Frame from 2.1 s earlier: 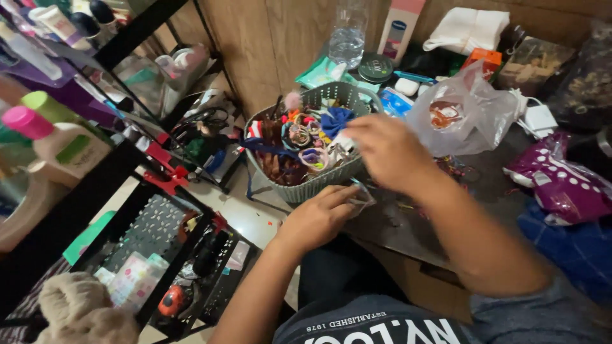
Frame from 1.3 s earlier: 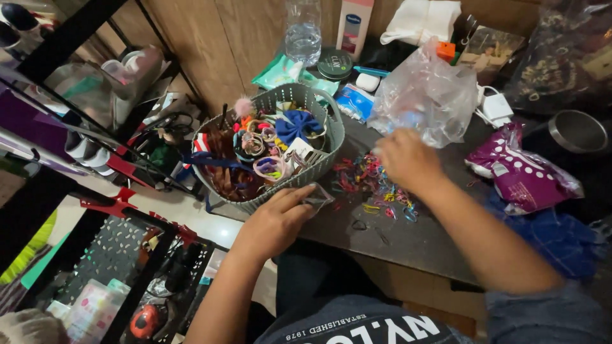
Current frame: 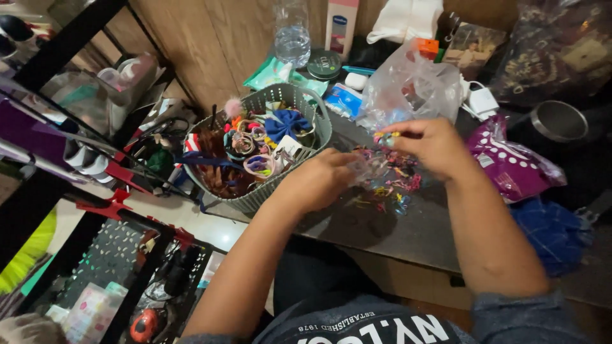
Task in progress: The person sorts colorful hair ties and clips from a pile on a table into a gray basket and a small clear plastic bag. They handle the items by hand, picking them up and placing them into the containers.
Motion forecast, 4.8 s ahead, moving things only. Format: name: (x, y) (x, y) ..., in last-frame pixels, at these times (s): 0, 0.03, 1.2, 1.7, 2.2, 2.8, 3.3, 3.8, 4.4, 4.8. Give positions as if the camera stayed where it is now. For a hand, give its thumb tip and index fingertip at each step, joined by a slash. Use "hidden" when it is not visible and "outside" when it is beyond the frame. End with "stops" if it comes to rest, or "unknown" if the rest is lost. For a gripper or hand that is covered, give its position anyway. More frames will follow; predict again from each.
small clear plastic bag: (362, 170) (368, 169) (383, 144) (379, 161) (362, 171) (356, 172) (363, 173) (357, 174) (357, 171) (362, 171)
bunch of small colorful hair ties: (390, 167) (394, 167) (386, 190) (386, 190) (386, 190) (376, 167) (382, 164) (365, 165) stops
left hand: (352, 179)/(353, 181) (356, 177)/(357, 179) (373, 153)/(376, 153) (381, 149)/(385, 147) (377, 183)/(361, 143) (373, 186)/(357, 152) (380, 189)/(369, 158) (371, 184)/(362, 160) stops
right hand: (390, 146)/(384, 130) (392, 143)/(387, 126) (399, 140)/(387, 119) (394, 162)/(393, 157) (359, 177)/(355, 166) (376, 197)/(375, 168) (396, 150)/(390, 139) (376, 175)/(366, 165) (373, 162)/(374, 145) (381, 164)/(371, 161)

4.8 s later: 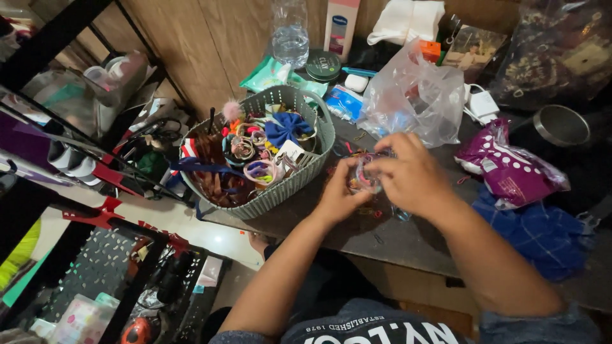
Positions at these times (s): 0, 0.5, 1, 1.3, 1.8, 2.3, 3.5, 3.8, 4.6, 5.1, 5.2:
small clear plastic bag: (362, 180) (339, 190) (312, 220) (295, 220) (286, 223) (279, 228) (330, 202) (331, 197) (375, 154) (374, 158) (369, 160)
bunch of small colorful hair ties: (365, 172) (363, 170) (352, 189) (372, 176) (353, 196) (370, 178) (355, 190) (364, 187) (383, 146) (383, 159) (384, 179)
left hand: (373, 191)/(362, 163) (354, 202)/(339, 174) (332, 230)/(318, 201) (316, 229)/(299, 203) (305, 227)/(290, 209) (299, 230)/(285, 214) (348, 221)/(328, 181) (352, 213)/(334, 182) (391, 167)/(374, 141) (387, 168)/(370, 142) (382, 167)/(363, 145)
right hand: (383, 173)/(373, 170) (378, 172)/(377, 151) (335, 176)/(340, 172) (328, 217)/(339, 202) (335, 177)/(340, 173) (330, 209)/(339, 215) (356, 205)/(356, 165) (369, 184)/(365, 174) (392, 142)/(382, 134) (410, 155)/(403, 154) (404, 176)/(393, 170)

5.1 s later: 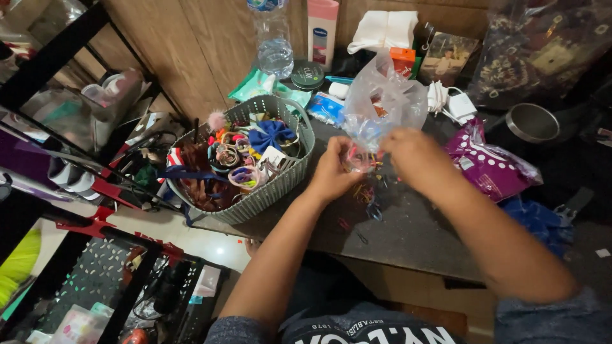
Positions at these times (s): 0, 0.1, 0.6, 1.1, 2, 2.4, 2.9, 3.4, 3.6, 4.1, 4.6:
small clear plastic bag: (357, 161) (352, 163) (353, 168) (349, 161) (351, 151) (358, 156) (350, 159) (338, 181) (334, 190) (319, 189) (323, 187)
bunch of small colorful hair ties: (363, 161) (365, 180) (365, 193) (368, 183) stops
left hand: (369, 169)/(352, 145) (365, 169)/(346, 148) (360, 178)/(344, 158) (357, 172)/(341, 144) (365, 169)/(350, 129) (374, 169)/(363, 130) (366, 172)/(349, 130) (353, 196)/(335, 156) (347, 201)/(330, 172) (335, 198)/(313, 172) (338, 197)/(318, 171)
right hand: (390, 156)/(384, 155) (386, 177)/(376, 171) (361, 162)/(363, 158) (359, 153)/(366, 150) (379, 132)/(366, 123) (371, 131)/(360, 123) (414, 65)/(413, 56) (390, 97)/(384, 99) (389, 133)/(395, 144) (367, 190)/(367, 183) (397, 179)/(399, 178)

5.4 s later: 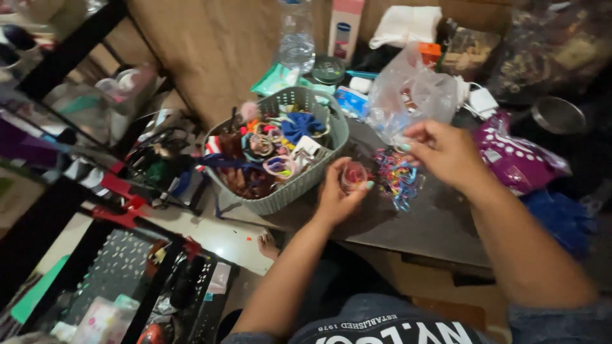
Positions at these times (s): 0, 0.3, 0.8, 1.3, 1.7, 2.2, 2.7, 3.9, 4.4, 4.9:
small clear plastic bag: (354, 177) (357, 179) (348, 179) (347, 182) (344, 189) (339, 189) (343, 187) (379, 156) (385, 155) (386, 164)
bunch of small colorful hair ties: (398, 175) (398, 175) (398, 175) (398, 175) (390, 167) (395, 177) (399, 185) (394, 135) (399, 144) (396, 156)
large translucent plastic bag: (411, 94) (411, 94) (411, 94) (411, 94) (411, 94) (423, 90) (422, 85) stops
left hand: (368, 185)/(349, 159) (367, 187)/(348, 158) (359, 189)/(344, 162) (361, 190)/(342, 162) (350, 191)/(335, 165) (347, 193)/(331, 167) (355, 191)/(334, 165) (395, 164)/(379, 142) (390, 166)/(381, 132) (393, 171)/(385, 129)
right hand: (403, 154)/(400, 141) (293, 131)/(291, 129) (439, 157)/(434, 149) (423, 180)/(424, 179) (380, 191)/(386, 156) (343, 210)/(359, 194) (440, 175)/(442, 162) (391, 143)/(383, 135) (407, 151)/(388, 149) (389, 160)/(384, 151)

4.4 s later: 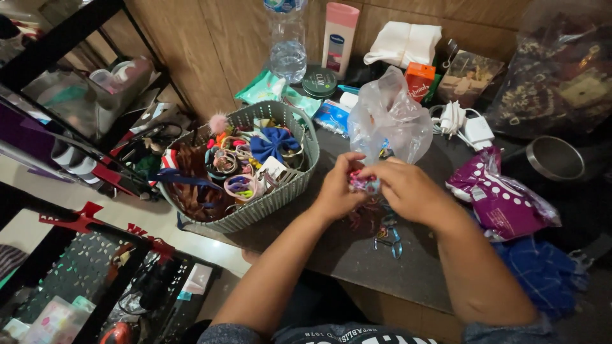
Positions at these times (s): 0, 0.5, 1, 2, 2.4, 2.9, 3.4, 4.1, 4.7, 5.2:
small clear plastic bag: (361, 183) (363, 191) (359, 180) (360, 180) (362, 181) (364, 179) (362, 184) (331, 201) (314, 199) (312, 202)
bunch of small colorful hair ties: (365, 181) (364, 190) (360, 180) (364, 178) (367, 217) stops
left hand: (368, 195)/(361, 157) (371, 199)/(367, 154) (370, 197)/(354, 142) (366, 199)/(360, 160) (373, 201)/(369, 170) (370, 198)/(372, 156) (360, 199)/(363, 170) (344, 220)/(340, 185) (322, 221)/(316, 200) (320, 219)/(312, 195)
right hand: (383, 182)/(362, 178) (367, 188)/(363, 177) (372, 179)/(363, 168) (361, 187)/(369, 176) (352, 208)/(358, 195) (362, 202)/(356, 197) (368, 203)/(360, 195) (395, 257)/(381, 199) (366, 179)/(360, 175) (373, 177)/(372, 168)

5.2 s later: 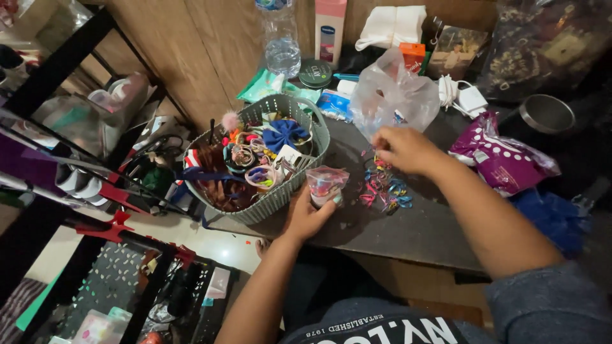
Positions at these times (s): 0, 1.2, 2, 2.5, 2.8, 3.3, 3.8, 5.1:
small clear plastic bag: (326, 185) (330, 185) (326, 188) (327, 188) (326, 189) (322, 191) (328, 199) (357, 188)
bunch of small colorful hair ties: (384, 186) (384, 186) (384, 186) (384, 186) (384, 186) (366, 188) (374, 198) (380, 162)
large translucent plastic bag: (394, 96) (394, 96) (394, 96) (394, 96) (394, 96) (385, 94) (380, 102) (380, 102)
left hand: (336, 201)/(325, 180) (340, 200)/(334, 181) (337, 203)/(328, 181) (337, 205)/(328, 186) (338, 204)/(329, 186) (335, 207)/(326, 188) (343, 209)/(335, 189) (374, 205)/(370, 162)
right hand: (380, 154)/(378, 147) (370, 121)/(365, 113) (406, 205)/(402, 200) (406, 174)/(405, 165) (404, 171)/(401, 165) (338, 170)/(341, 136) (363, 198)/(359, 190) (399, 157)/(385, 147)

